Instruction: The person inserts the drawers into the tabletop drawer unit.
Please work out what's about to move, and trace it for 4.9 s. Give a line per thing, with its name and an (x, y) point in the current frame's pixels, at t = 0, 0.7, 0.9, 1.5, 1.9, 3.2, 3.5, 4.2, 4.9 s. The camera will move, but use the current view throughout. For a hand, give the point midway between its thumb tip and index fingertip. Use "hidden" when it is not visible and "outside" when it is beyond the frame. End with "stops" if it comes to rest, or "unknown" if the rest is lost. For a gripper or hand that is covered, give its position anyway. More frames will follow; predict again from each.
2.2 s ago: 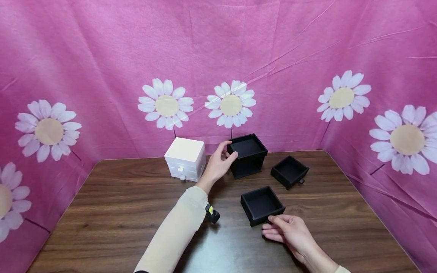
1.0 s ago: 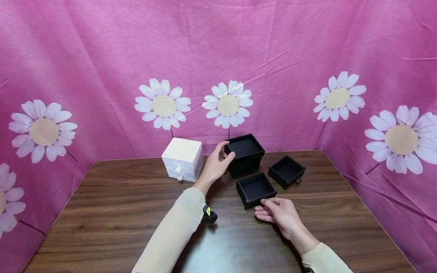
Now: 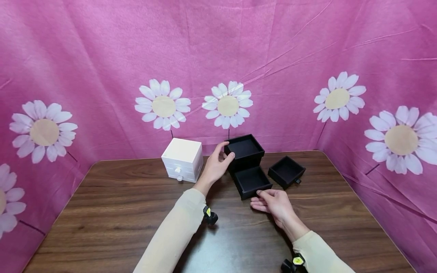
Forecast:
small black drawer: (252, 182) (252, 180) (252, 179) (252, 180) (251, 179) (251, 178) (250, 177) (249, 175) (248, 173)
right hand: (262, 195) (260, 192) (259, 192) (259, 193) (259, 193) (259, 191) (259, 189) (257, 184) (255, 180)

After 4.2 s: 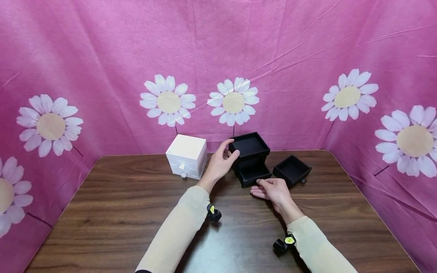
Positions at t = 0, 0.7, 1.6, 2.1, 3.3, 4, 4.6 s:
right hand: (261, 183) (260, 179) (258, 174) (256, 172) (260, 178) (265, 180) (270, 181)

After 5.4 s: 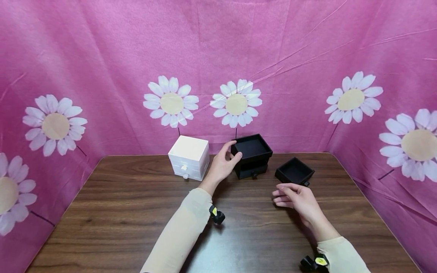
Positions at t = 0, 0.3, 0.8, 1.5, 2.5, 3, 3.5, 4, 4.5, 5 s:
right hand: (283, 188) (288, 190) (296, 190) (309, 192) (314, 188) (309, 185) (308, 186) (310, 186) (310, 189) (308, 190)

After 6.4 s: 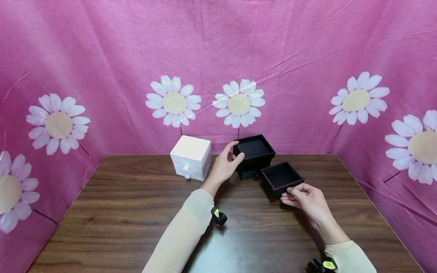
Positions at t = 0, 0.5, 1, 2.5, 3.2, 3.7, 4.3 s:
small black drawer: (282, 178) (274, 178) (268, 177) (262, 172) (261, 168) (259, 166) (256, 163)
right hand: (295, 192) (287, 192) (281, 192) (273, 184) (268, 177) (266, 172) (262, 167)

